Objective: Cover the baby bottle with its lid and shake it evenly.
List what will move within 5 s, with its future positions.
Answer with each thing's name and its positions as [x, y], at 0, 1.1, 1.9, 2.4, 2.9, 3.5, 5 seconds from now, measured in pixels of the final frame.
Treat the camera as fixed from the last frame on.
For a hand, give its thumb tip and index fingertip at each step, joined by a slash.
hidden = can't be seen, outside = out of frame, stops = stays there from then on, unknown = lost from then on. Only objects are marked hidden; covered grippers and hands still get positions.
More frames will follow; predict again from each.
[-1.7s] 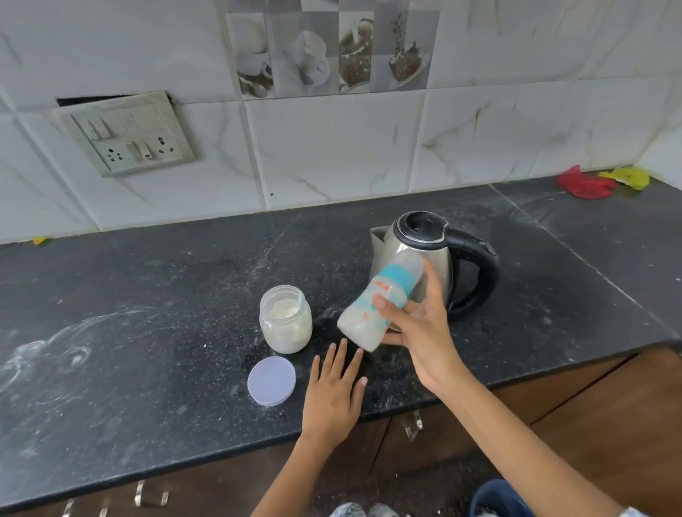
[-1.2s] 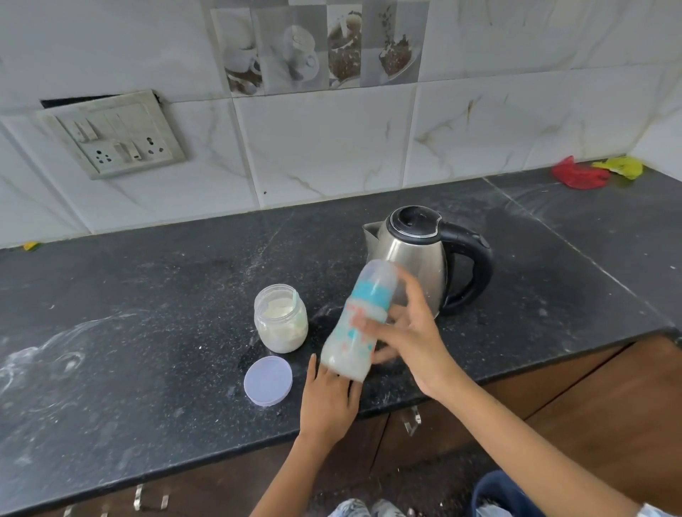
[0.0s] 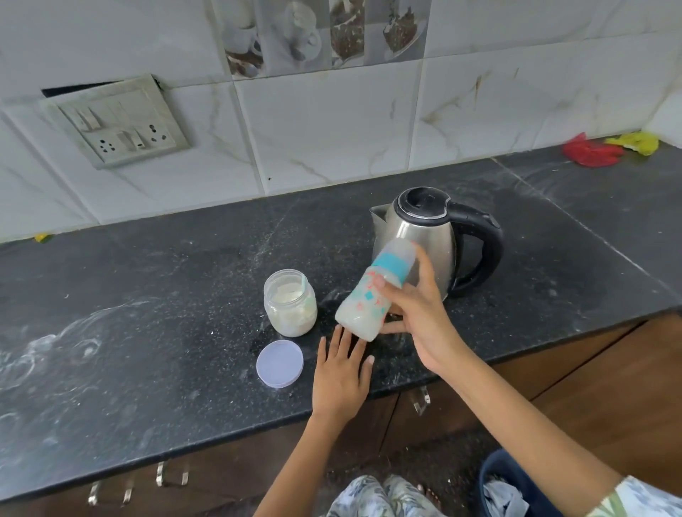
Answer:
baby bottle with teal collar: [376, 290] [363, 315] [355, 318] [359, 304] [378, 319] [375, 293] [371, 274]
right hand: [366, 299]/[390, 250] [362, 304]/[383, 261] [359, 302]/[371, 260] [375, 281]/[358, 270] [378, 288]/[361, 289] [372, 296]/[400, 245] [364, 289]/[390, 237]

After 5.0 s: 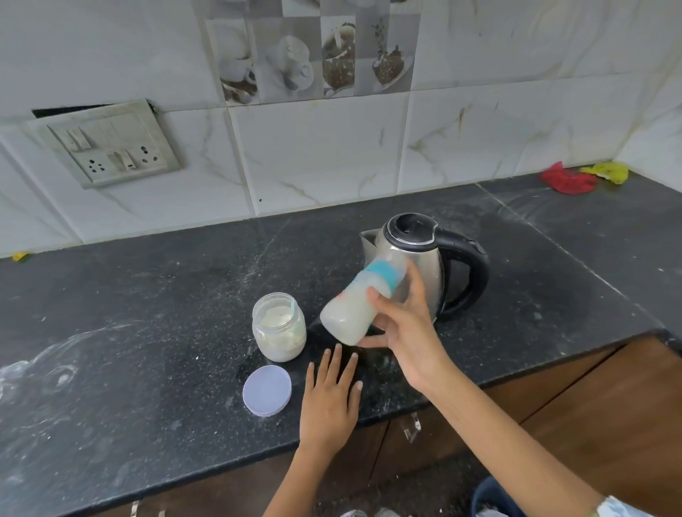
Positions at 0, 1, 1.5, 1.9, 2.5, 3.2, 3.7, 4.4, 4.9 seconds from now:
baby bottle with teal collar: [361, 300] [346, 333] [375, 298] [363, 344] [365, 325] [377, 287] [355, 318] [370, 297] [368, 294]
right hand: [355, 315]/[380, 263] [347, 339]/[365, 278] [370, 301]/[397, 260] [341, 336]/[343, 319] [366, 308]/[345, 309] [379, 301]/[366, 262] [352, 327]/[377, 256] [358, 324]/[381, 259] [360, 324]/[387, 256]

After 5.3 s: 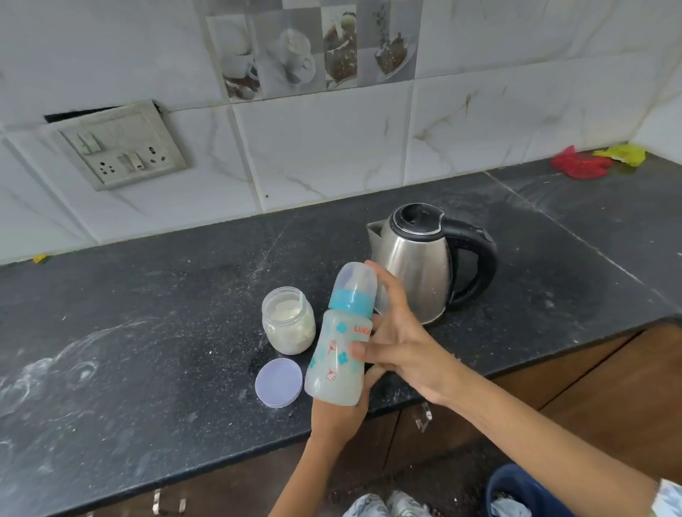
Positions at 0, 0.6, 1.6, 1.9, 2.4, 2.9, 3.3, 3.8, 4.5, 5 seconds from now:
baby bottle with teal collar: [343, 336] [363, 299] [355, 310] [355, 302] [366, 283] [381, 296] [372, 288] [362, 277] [359, 292] [349, 316]
right hand: [354, 331]/[370, 257] [365, 314]/[385, 249] [356, 320]/[376, 252] [362, 304]/[362, 247] [383, 279]/[359, 241] [381, 290]/[367, 276] [353, 329]/[377, 248] [351, 287]/[374, 239] [350, 311]/[365, 258] [349, 322]/[361, 264]

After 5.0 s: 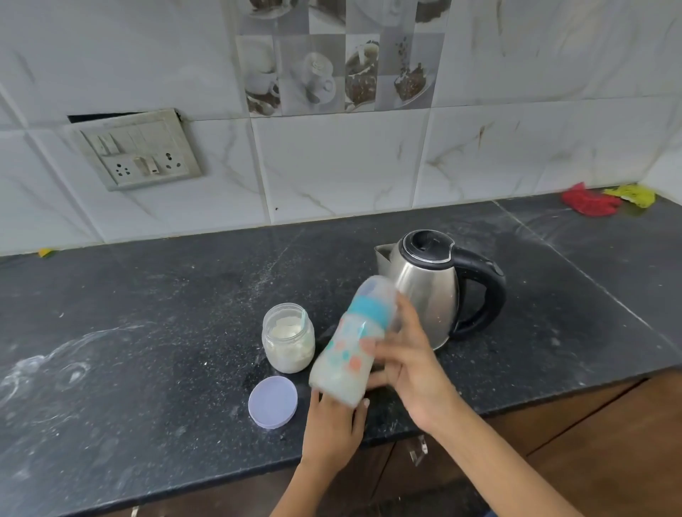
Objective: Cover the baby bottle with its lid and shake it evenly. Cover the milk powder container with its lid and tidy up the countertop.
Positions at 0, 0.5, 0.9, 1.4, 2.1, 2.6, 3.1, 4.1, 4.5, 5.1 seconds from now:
baby bottle with teal collar: [354, 342] [375, 339] [368, 347] [363, 353] [355, 376] [399, 318] [413, 363] [399, 362] stops
round lavender jar lid: [273, 402] [273, 402] [273, 402] [273, 402] [273, 402] [273, 402] [273, 402] [277, 400] [311, 369] [282, 322]
left hand: [360, 399]/[358, 376] [364, 401]/[363, 372] [364, 402]/[361, 366] [362, 400]/[361, 376] [369, 403]/[359, 377] [363, 399]/[362, 370] [364, 397]/[360, 369] [303, 417]/[260, 379] [333, 390]/[291, 341] [302, 344]/[273, 318]
right hand: [354, 350]/[369, 289] [369, 319]/[362, 313] [373, 330]/[380, 289] [369, 342]/[384, 300] [366, 356]/[384, 306] [400, 314]/[419, 283] [399, 380]/[430, 323] [309, 389]/[315, 373] [318, 339]/[304, 340] [270, 345]/[266, 310]

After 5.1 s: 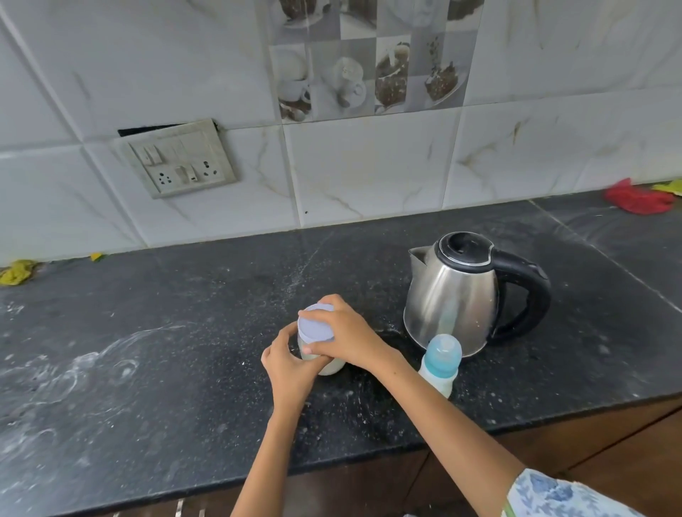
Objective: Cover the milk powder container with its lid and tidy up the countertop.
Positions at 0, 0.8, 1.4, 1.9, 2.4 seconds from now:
right hand: [306, 347]/[301, 312] [312, 340]/[322, 323] [310, 343]/[314, 313] [326, 336]/[333, 306] [436, 371]/[420, 336]

